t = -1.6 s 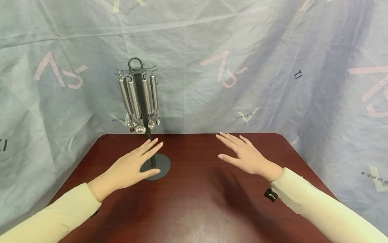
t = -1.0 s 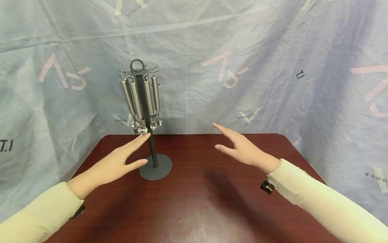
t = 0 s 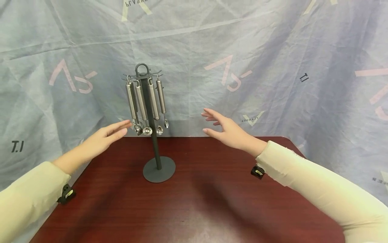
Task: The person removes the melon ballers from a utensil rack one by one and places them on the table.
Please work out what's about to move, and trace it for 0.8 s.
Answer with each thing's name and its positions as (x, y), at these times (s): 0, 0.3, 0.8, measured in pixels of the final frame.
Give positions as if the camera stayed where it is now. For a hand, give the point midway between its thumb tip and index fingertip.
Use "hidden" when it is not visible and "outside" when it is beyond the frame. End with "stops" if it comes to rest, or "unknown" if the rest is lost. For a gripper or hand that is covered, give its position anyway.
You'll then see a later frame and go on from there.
left hand: (131, 125) (123, 106) (122, 81)
right hand: (205, 119) (199, 114) (187, 105)

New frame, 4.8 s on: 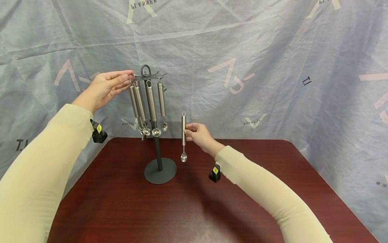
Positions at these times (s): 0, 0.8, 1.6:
steel melon baller with oval scoop: (184, 136) (185, 152) (184, 166)
right hand: (186, 130) (187, 145) (186, 158)

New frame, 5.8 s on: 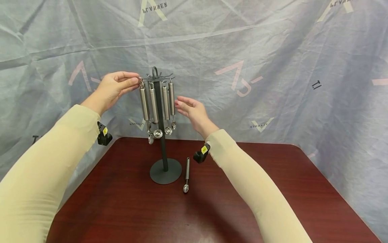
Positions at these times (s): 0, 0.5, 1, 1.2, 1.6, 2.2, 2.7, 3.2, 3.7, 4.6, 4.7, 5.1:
steel melon baller with oval scoop: (172, 103) (172, 104) (172, 105) (173, 104) (178, 104) (179, 104) (183, 109) (188, 114) (190, 118) (194, 130) (194, 132) (195, 140)
right hand: (179, 100) (175, 99) (174, 99) (175, 99) (180, 98) (181, 98) (185, 103) (190, 109) (193, 113) (197, 124) (197, 126) (198, 133)

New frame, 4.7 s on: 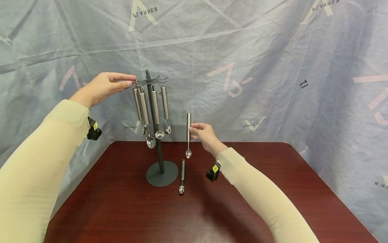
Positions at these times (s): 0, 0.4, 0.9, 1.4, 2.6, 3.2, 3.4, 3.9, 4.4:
steel melon baller with oval scoop: (189, 134) (190, 141) (190, 150) (190, 159) (190, 175) stops
right hand: (191, 127) (192, 135) (193, 143) (193, 152) (192, 168) stops

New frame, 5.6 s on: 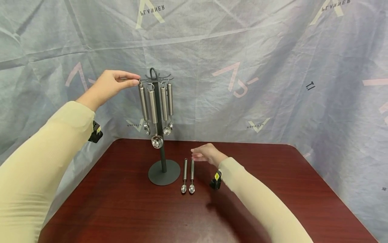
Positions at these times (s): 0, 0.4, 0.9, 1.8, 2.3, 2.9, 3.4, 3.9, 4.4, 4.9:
steel melon baller with round scoop: (170, 105) (170, 105) (170, 105) (171, 104) (172, 104) (181, 100) (185, 102) (191, 106) (197, 113) (201, 121)
right hand: (194, 151) (191, 134) (186, 116) (174, 102) (174, 102) (181, 99) (187, 101) (192, 105) (197, 112) (201, 119)

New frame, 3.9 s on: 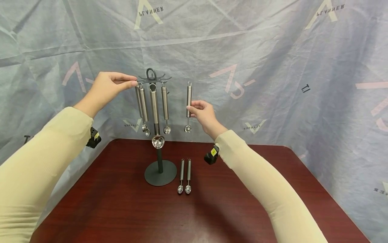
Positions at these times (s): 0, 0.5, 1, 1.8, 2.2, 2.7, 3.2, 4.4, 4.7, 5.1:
steel melon baller with round scoop: (189, 107) (194, 113) (198, 121) (200, 135) (200, 142) (200, 149) (199, 157) (197, 174) stops
right hand: (190, 106) (195, 112) (199, 120) (202, 132) (202, 138) (202, 146) (201, 154) (199, 171) stops

